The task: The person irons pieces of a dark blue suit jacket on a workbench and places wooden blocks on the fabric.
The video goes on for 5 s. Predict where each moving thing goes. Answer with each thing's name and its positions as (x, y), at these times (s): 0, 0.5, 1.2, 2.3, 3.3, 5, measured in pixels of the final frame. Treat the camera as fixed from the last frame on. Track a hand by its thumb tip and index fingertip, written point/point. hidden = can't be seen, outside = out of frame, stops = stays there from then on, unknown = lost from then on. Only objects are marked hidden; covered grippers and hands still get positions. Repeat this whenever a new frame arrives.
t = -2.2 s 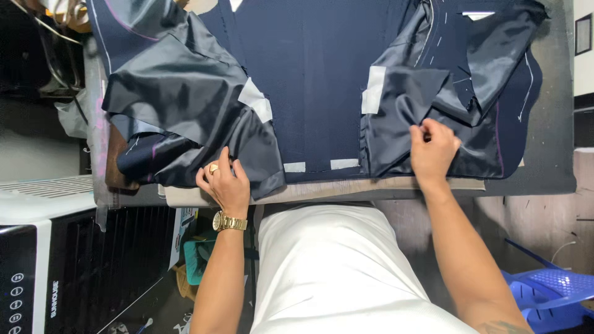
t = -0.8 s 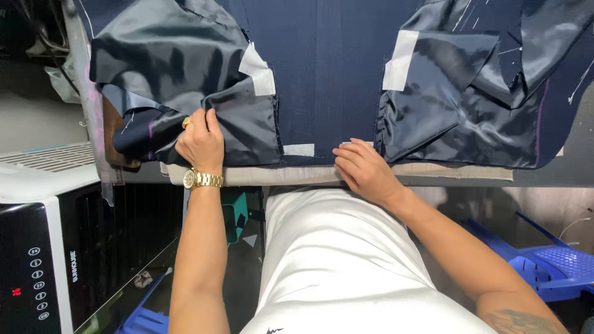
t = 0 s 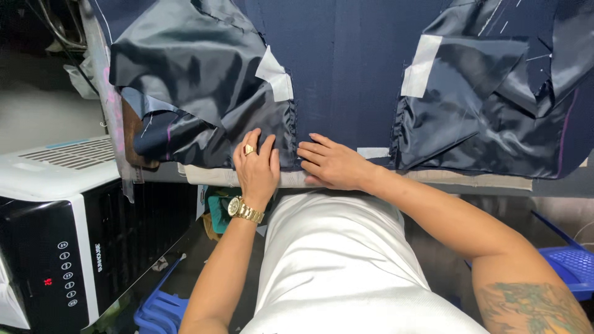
dark blue suit jacket: (345, 63) (352, 54) (350, 52) (342, 57) stops
left hand: (275, 148)/(272, 137) (258, 162)/(259, 156) (267, 146)/(268, 136) (326, 125)/(328, 118) (307, 68)/(310, 58) (306, 198)/(297, 189)
right hand: (301, 180)/(303, 163) (300, 164)/(299, 145) (300, 161)/(302, 150) (397, 135)/(410, 122) (370, 127)/(370, 123) unknown

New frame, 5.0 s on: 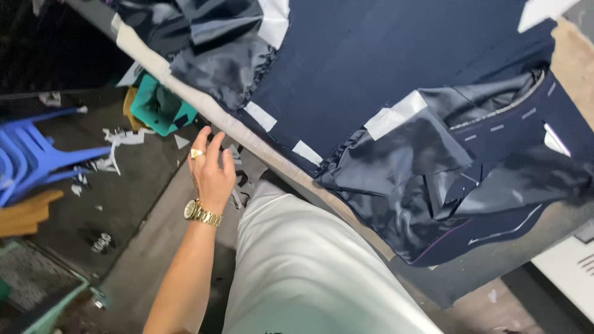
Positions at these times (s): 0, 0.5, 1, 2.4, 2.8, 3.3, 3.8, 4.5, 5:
steam iron with teal hose: hidden hidden (369, 108) (256, 109) (253, 115) (272, 91) (295, 68) (260, 121) (260, 122)
left hand: (225, 148)/(221, 135) (200, 157)/(196, 145) (210, 31)/(228, 19) (128, 7)/outside (122, 8)/outside (122, 9)/outside (121, 12)/(121, 0) stops

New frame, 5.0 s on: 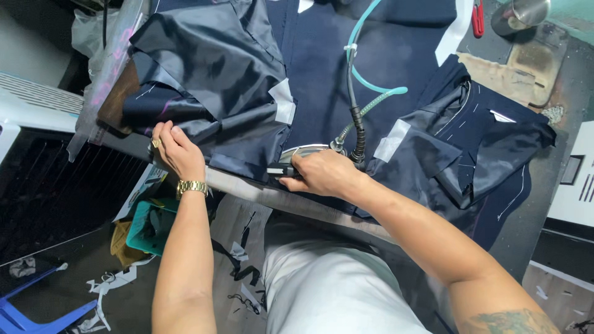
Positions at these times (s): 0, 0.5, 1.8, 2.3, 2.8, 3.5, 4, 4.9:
steam iron with teal hose: (313, 167) (312, 162) (310, 167) (310, 168) (315, 143) (326, 111) (318, 146) (309, 166)
right hand: (284, 182)/(304, 170) (280, 171)/(300, 163) (283, 180)/(302, 170) (285, 181)/(301, 169) (291, 131)/(315, 123) (306, 82)/(334, 88) (295, 139)/(323, 135) (282, 184)/(307, 168)

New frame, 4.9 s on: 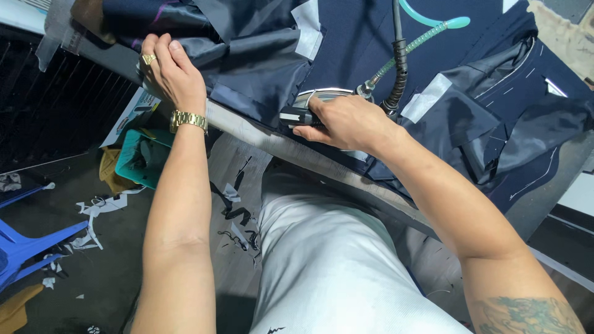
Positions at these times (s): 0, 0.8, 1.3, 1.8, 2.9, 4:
steam iron with teal hose: (330, 115) (330, 116) (334, 120) (335, 121) (346, 97) (376, 56)
right hand: (297, 133)/(327, 117) (297, 134)/(324, 117) (301, 135)/(323, 125) (301, 136)/(323, 125) (318, 76)/(345, 76) (357, 13)/(378, 33)

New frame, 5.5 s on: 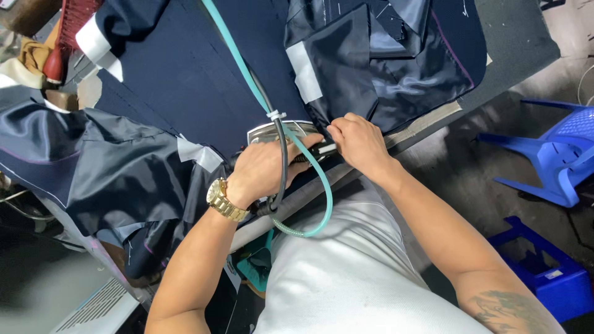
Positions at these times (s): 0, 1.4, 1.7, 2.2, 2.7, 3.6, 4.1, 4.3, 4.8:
steam iron with teal hose: (283, 148) (247, 75) (261, 101) (284, 153) (285, 162) (281, 167) (263, 131) (251, 101) (210, 95)
left hand: (304, 162)/(316, 134) (248, 59)/(237, 21) (264, 90)/(256, 52) (312, 162)/(313, 141) (314, 174)/(325, 139) (315, 179)/(299, 172) (278, 126)/(276, 102) (253, 85)/(243, 48) (175, 97)/(149, 73)
right hand: (331, 127)/(339, 137) (332, 130)/(339, 138) (335, 129)/(340, 139) (333, 130)/(331, 129) (332, 129)/(332, 128) (333, 131)/(334, 128) (332, 130)/(331, 133) (328, 132)/(334, 136) (245, 110)/(253, 72)

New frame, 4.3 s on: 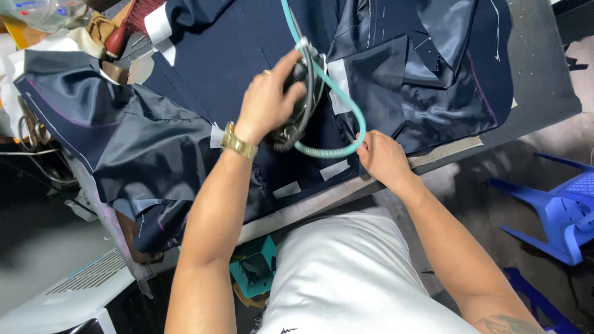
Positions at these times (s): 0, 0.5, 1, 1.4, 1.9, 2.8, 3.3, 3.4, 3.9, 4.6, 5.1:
steam iron with teal hose: (297, 100) (267, 87) (265, 100) (260, 132) (280, 164) (289, 181) (288, 183) (289, 183) (284, 186) (253, 130) (275, 156)
left hand: (300, 87)/(299, 52) (234, 84)/(218, 58) (240, 211)/(241, 204) (200, 238)/(202, 228) (203, 233)/(196, 226) (201, 233)/(191, 230) (202, 231)/(193, 229) (202, 231)/(193, 228) (202, 233)/(194, 230) stops
right hand: (357, 143)/(361, 149) (297, 105)/(310, 74) (263, 57)/(262, 61) (236, 110)/(258, 106) (269, 177)/(283, 156) (284, 211)/(292, 187) (277, 213)/(287, 191) (280, 214)/(291, 191) (276, 210)/(273, 189) (221, 125)/(238, 107) (252, 156)/(267, 138)

